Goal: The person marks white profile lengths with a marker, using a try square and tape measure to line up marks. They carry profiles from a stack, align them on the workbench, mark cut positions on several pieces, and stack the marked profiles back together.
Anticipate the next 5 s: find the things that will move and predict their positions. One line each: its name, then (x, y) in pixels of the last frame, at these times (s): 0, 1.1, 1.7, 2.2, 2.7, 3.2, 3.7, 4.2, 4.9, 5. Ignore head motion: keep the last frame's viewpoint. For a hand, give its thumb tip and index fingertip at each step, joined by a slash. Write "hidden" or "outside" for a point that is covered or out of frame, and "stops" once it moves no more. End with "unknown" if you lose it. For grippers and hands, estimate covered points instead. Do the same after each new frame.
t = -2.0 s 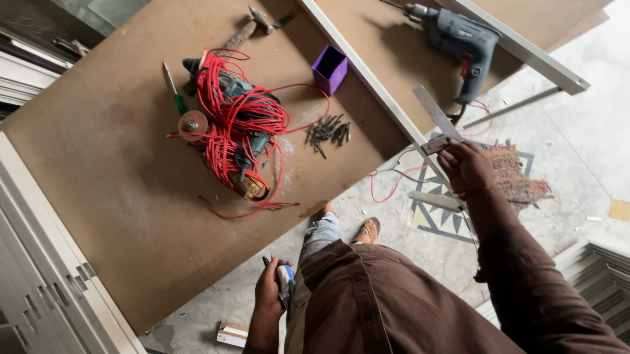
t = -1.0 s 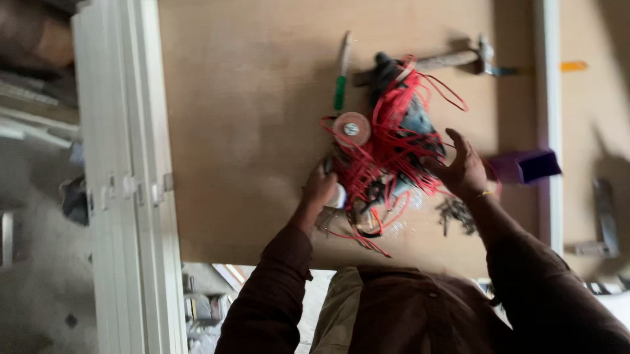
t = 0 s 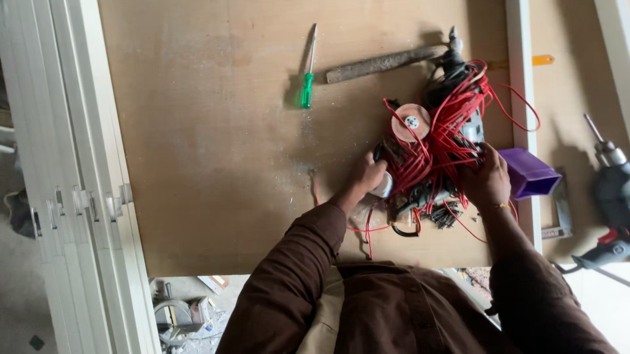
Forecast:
tape measure and marker: (382, 183) (514, 229) (503, 232) hidden hidden hidden hidden hidden hidden hidden
pair of white slotted profiles: (119, 200) (119, 200) (119, 200) (119, 200) (102, 206) (92, 213) (125, 192) (143, 197) (119, 214) (118, 214)
left hand: (389, 156)/(380, 148) (536, 238)/(511, 206) (295, 313)/(285, 302) outside outside outside outside outside outside outside
right hand: (461, 163)/(481, 142) (509, 253)/(508, 243) (450, 258)/(459, 239) (297, 272)/(300, 267) (215, 273)/(220, 265) (142, 233)/(154, 225) (115, 212)/(128, 209) (137, 210)/(147, 202) (133, 216)/(154, 213) (142, 216)/(168, 212)

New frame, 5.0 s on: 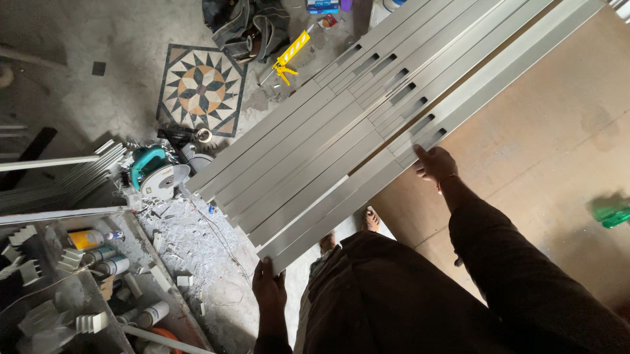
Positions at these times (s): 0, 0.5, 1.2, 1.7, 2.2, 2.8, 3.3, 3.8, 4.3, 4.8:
pair of white slotted profiles: hidden (404, 93) (404, 93) (408, 100) (417, 100) (453, 140) (447, 150) (445, 148) stops
left hand: (262, 255)/(270, 249) (268, 250)/(268, 238) (242, 227)/(246, 221) (248, 223)/(247, 221) (247, 240)/(249, 239) (268, 279)/(270, 279) (280, 280)/(282, 280) (282, 272)/(282, 271) (282, 269)/(283, 270) (207, 220)/(205, 216)
right hand: (410, 141)/(416, 157) (416, 142)/(423, 142) (403, 118)/(402, 119) (403, 118)/(400, 122) (412, 114)/(409, 123) (435, 143)/(430, 146) (432, 152)/(432, 146) (431, 156)/(439, 179) (429, 160)/(438, 178) (455, 168)/(459, 190)

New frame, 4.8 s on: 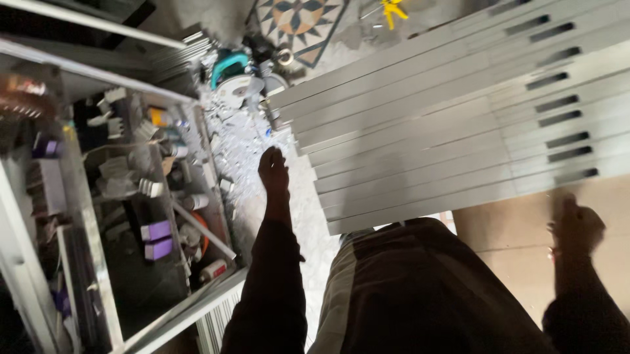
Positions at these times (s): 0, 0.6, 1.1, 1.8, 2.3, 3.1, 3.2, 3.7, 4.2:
pair of white slotted profiles: (554, 44) (553, 61) (555, 69) (589, 98) (595, 208) (591, 197) (592, 197) (585, 192) (585, 192)
left hand: (280, 141)/(279, 136) (308, 120)/(303, 117) (307, 129)/(301, 127) (311, 217)/(307, 212) (328, 239)/(323, 232) (338, 249)/(332, 244) (339, 248)/(333, 243) (319, 220)/(311, 217) (302, 130)/(296, 129)
right hand: (566, 189)/(554, 215) (571, 181)/(563, 202) (528, 147)/(521, 158) (542, 110)/(532, 119) (548, 204)/(550, 197) (541, 206)/(532, 234) (540, 209)/(533, 234) (538, 213)/(531, 234) (535, 249)/(528, 269)

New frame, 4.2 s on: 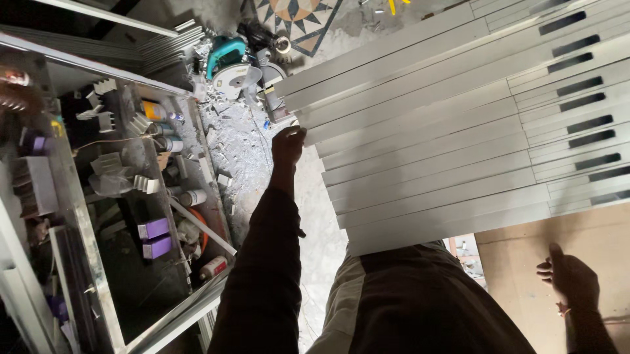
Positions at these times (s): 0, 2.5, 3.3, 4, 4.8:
pair of white slotted profiles: (569, 34) outside (459, 231) (464, 280) (560, 246)
left hand: (308, 119)/(301, 118) (447, 303)/(448, 290) (368, 337)/(333, 333) (339, 317)/(337, 290) (427, 305)/(422, 285)
right hand: (550, 239)/(542, 259) outside outside/(563, 336) (543, 306)/(533, 279) (583, 264)/(597, 263)

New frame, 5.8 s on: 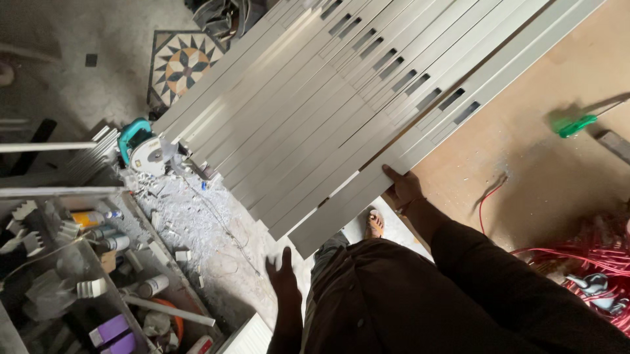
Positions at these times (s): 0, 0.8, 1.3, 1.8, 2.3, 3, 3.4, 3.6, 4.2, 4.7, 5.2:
pair of white slotted profiles: (460, 106) (448, 113) stops
pair of white slotted profiles: hidden hidden hidden (313, 8) outside outside (387, 43) (433, 89) (481, 137) (476, 132) (473, 131)
left hand: (287, 247)/(272, 247) (296, 243)/(302, 239) (288, 239)/(298, 237) (224, 210)/(199, 212) (224, 113)/(195, 86) (251, 149)/(220, 127) (306, 207)/(273, 185) (338, 241)/(303, 214) (374, 259)/(354, 224) (316, 270)/(303, 266) (309, 254)/(317, 261)
right hand: (383, 160)/(383, 162) (385, 179)/(391, 190) (382, 181)/(390, 189) (397, 194)/(394, 192) (418, 225)/(417, 228) (331, 100)/(325, 102) (343, 115)/(347, 115) (380, 154)/(380, 149) (424, 175)/(423, 172) (421, 169)/(421, 166) (418, 171)/(423, 192)

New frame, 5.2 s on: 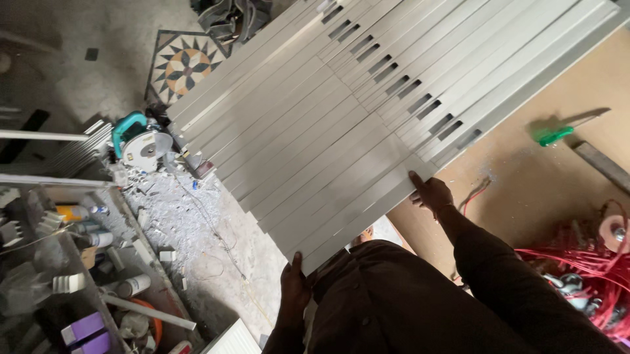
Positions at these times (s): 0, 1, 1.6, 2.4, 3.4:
pair of white slotted profiles: hidden (322, 4) outside (407, 46) (496, 161)
left hand: (297, 250)/(305, 258) (234, 127)/(203, 105) (232, 100)/(214, 74) (349, 203)/(324, 183) (381, 269)/(367, 244)
right hand: (407, 172)/(412, 193) (435, 183)/(430, 200) (439, 189)/(437, 207) (366, 125)/(364, 130) (427, 203)/(419, 200)

